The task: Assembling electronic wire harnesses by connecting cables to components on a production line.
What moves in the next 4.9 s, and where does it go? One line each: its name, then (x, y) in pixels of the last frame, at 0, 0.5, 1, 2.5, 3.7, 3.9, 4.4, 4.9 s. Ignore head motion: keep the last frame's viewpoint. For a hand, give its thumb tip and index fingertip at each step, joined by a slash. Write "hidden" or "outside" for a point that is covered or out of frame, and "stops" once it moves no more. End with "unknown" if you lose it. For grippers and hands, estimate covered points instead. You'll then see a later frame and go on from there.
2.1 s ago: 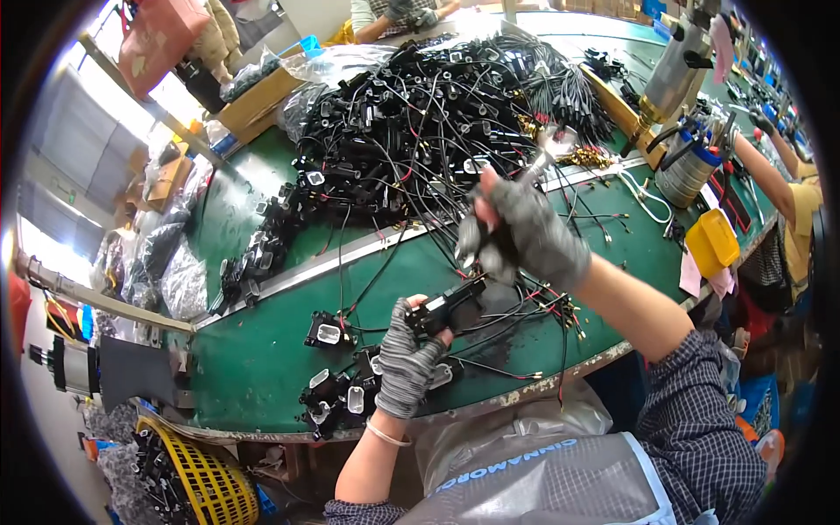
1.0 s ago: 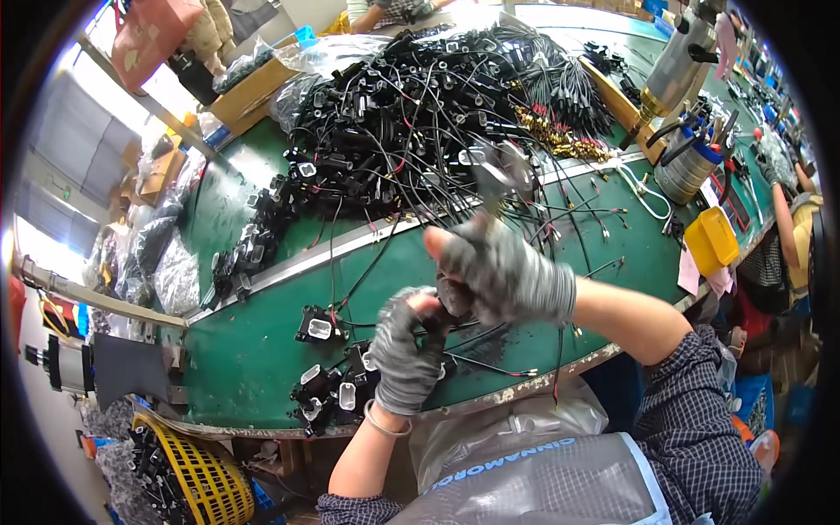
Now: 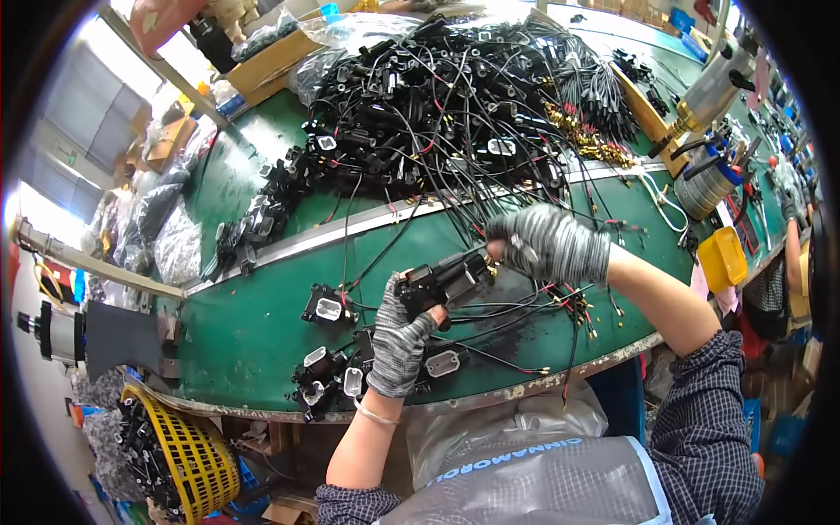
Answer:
steel open-end wrench: (545, 243) (474, 369) (476, 380) (528, 297) (528, 276) (468, 249) (471, 244) (486, 100)
black wired component with clear cover: (442, 362) (442, 362) (446, 352) (455, 332) (448, 324) (460, 334) (455, 327) (471, 106)
left hand: (441, 305)/(421, 271) (390, 382)/(384, 369) (423, 372)/(420, 354) (468, 348)/(457, 318) (461, 342)/(443, 308) (454, 336)/(441, 304) (448, 334)/(441, 306) (438, 341)/(419, 307)
right hand: (484, 230)/(491, 227) (464, 348)/(450, 334) (469, 361)/(460, 347) (478, 233)/(490, 278) (469, 238)/(471, 274) (447, 232)/(466, 275) (447, 230)/(464, 266) (458, 117)/(450, 100)

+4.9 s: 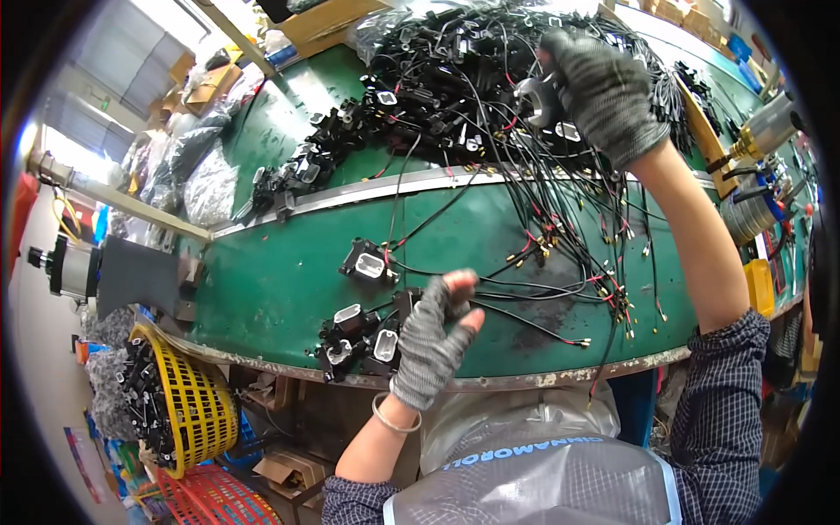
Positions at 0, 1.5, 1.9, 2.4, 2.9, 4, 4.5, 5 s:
steel open-end wrench: (567, 81) (607, 240) (604, 221) (602, 251) (594, 281) (552, 218) (544, 216) (564, 320)
black wired component with clear cover: (369, 264) (499, 298) (498, 303) (500, 300) (491, 299) (514, 311) (505, 307) (476, 303)
left hand: (483, 315)/(468, 277) (502, 326)/(495, 293) (497, 321)/(493, 292) (502, 328)/(492, 285) (501, 319)/(492, 282) (495, 314)/(506, 290) (491, 317)/(489, 283) (502, 328)/(481, 278)
right hand: (537, 92)/(531, 74) (570, 223)/(557, 259) (584, 192)/(565, 249) (570, 216)/(554, 266) (577, 230)/(547, 273) (538, 192)/(537, 247) (523, 203)/(528, 251) (489, 296)/(497, 283)

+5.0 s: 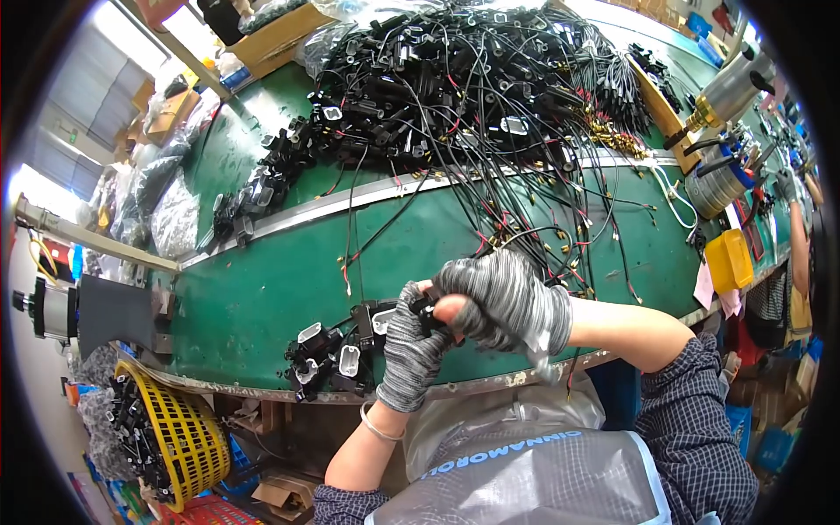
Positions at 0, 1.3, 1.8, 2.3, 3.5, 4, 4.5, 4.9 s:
steel open-end wrench: (514, 322) (474, 264) (502, 193) (488, 99) (547, 287) (513, 226) (512, 227) (506, 225)
black wired component with clear cover: (432, 311) (415, 313) (447, 315) (448, 118) hidden hidden hidden hidden
black wired component with clear cover: (377, 320) (377, 320) (377, 320) (377, 320) (447, 307) (466, 322) stops
left hand: (460, 334)/(433, 286) (434, 332)/(415, 295) (443, 337)/(431, 307) (464, 359)/(442, 313) (449, 319)/(432, 294) (457, 341)/(450, 314) (455, 327)/(447, 310) (453, 325)/(446, 306)
right hand: (430, 307)/(442, 292) (410, 288)/(433, 301) (459, 219)/(465, 246) (452, 128)/(443, 114) (552, 276)/(521, 296) (502, 182)/(505, 241) (471, 231)/(484, 283) (464, 234)/(480, 279)

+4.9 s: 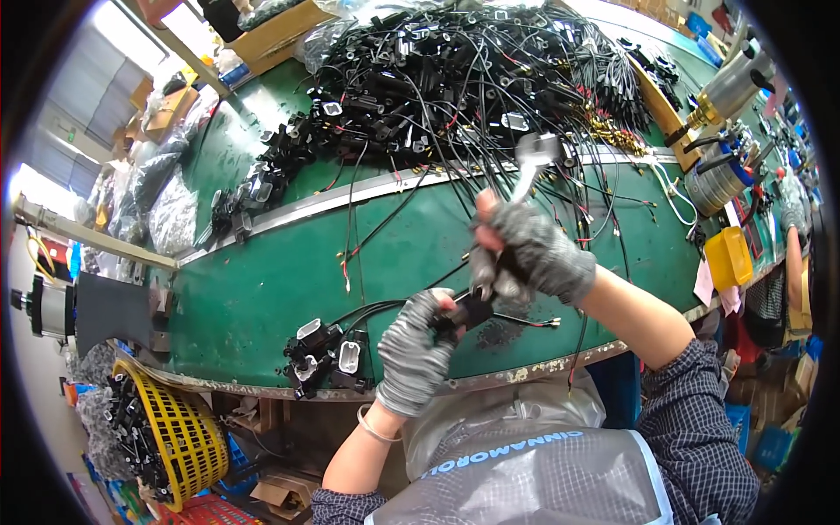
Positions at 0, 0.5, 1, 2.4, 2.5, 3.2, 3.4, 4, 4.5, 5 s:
steel open-end wrench: (512, 217) (538, 219) (533, 280) (527, 274) (502, 243) (519, 341) (495, 283) (531, 234) (351, 336) (455, 331)
black wired component with clear cover: (463, 312) (452, 312) (440, 312) (435, 309) (448, 319) (433, 311) (438, 316) (424, 300) hidden hidden
black wired component with clear cover: (312, 335) (312, 335) (312, 335) (312, 335) (312, 335) (312, 335) (312, 335) (312, 335) (310, 333) (379, 329)
left hand: (456, 319)/(450, 298) (453, 327)/(444, 303) (457, 327)/(437, 298) (456, 328)/(436, 295) (458, 327)/(442, 297) (458, 324)/(439, 291) (464, 332)/(442, 292) (432, 323)/(410, 286) (361, 411)/(371, 408) (367, 340)/(387, 317)
right hand: (469, 224)/(485, 270) (490, 214)/(481, 260) (458, 280)/(462, 296) (467, 187)/(466, 239) (457, 206)/(463, 252) (437, 316)/(451, 302) (422, 295)/(448, 295) (495, 235)/(484, 211) (342, 320)/(331, 312) (434, 305)/(420, 291)

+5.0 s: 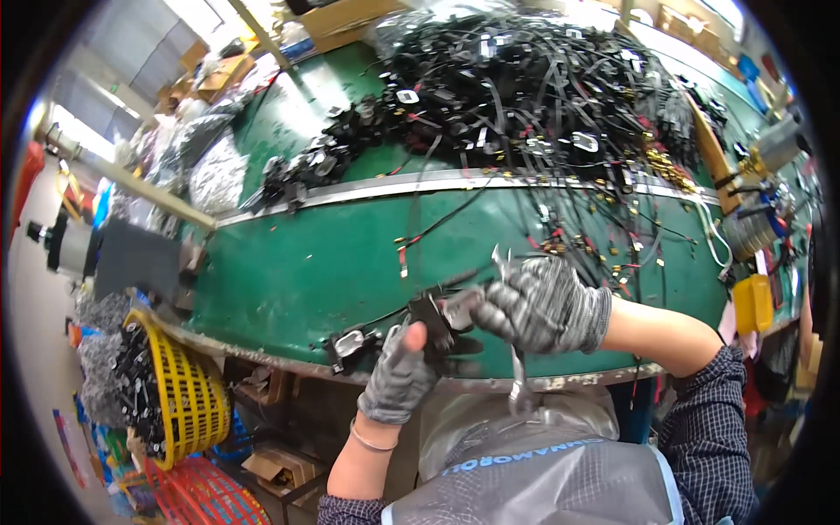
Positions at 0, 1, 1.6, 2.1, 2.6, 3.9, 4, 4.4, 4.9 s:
steel open-end wrench: (512, 331) (577, 236) (580, 231) (594, 225) (605, 241) (552, 237) (583, 212) (578, 227) (557, 239)
black wired component with clear cover: (442, 319) (528, 318) (520, 320) (513, 311) (508, 310) (526, 323) (510, 308) (516, 312) (524, 325)
left hand: (427, 329)/(443, 310) (511, 330)/(514, 300) (504, 334)/(509, 303) (502, 328)/(505, 300) (496, 332)/(496, 302) (503, 325)/(512, 301) (499, 329)/(494, 295) (496, 328)/(496, 294) (502, 328)/(508, 302)
right hand: (495, 303)/(485, 288) (554, 223)/(553, 282) (557, 225)/(560, 280) (567, 206)/(552, 256) (559, 226)/(551, 276) (525, 224)/(534, 276) (535, 209)/(537, 262) (548, 219)/(548, 271) (531, 240)/(535, 291)

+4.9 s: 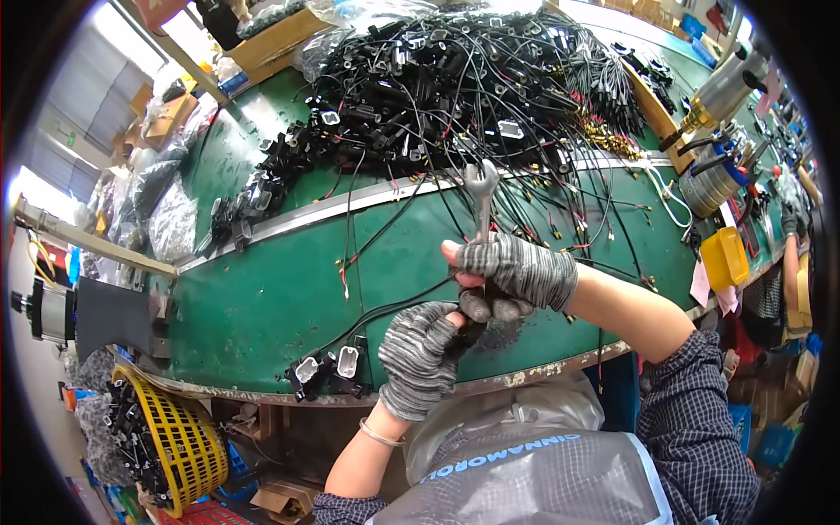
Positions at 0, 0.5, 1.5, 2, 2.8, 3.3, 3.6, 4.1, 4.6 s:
steel open-end wrench: (482, 240) (496, 126) (524, 297) (492, 223) (495, 270) (510, 307) (468, 246) (498, 218) (461, 258)
black wired component with clear cover: (466, 331) (465, 146) hidden hidden hidden hidden hidden hidden hidden
black wired component with clear cover: (346, 362) (346, 362) (425, 327) (445, 327) (442, 325) (430, 322) (460, 334) stops
left hand: (450, 334)/(448, 309) (433, 362)/(419, 323) (443, 338)/(424, 316) (437, 351)/(429, 325) (450, 336)/(437, 309) (451, 336)/(433, 313) (456, 339)/(445, 316) (450, 339)/(442, 320) (449, 337)/(443, 316)
right hand: (453, 246)/(468, 296) (463, 144)/(453, 126) (475, 313)/(470, 311) (464, 218)/(462, 271) (440, 277)/(464, 303) (454, 287)/(463, 302) (445, 240)/(463, 281) (455, 217)/(465, 267) (431, 270)/(449, 297)

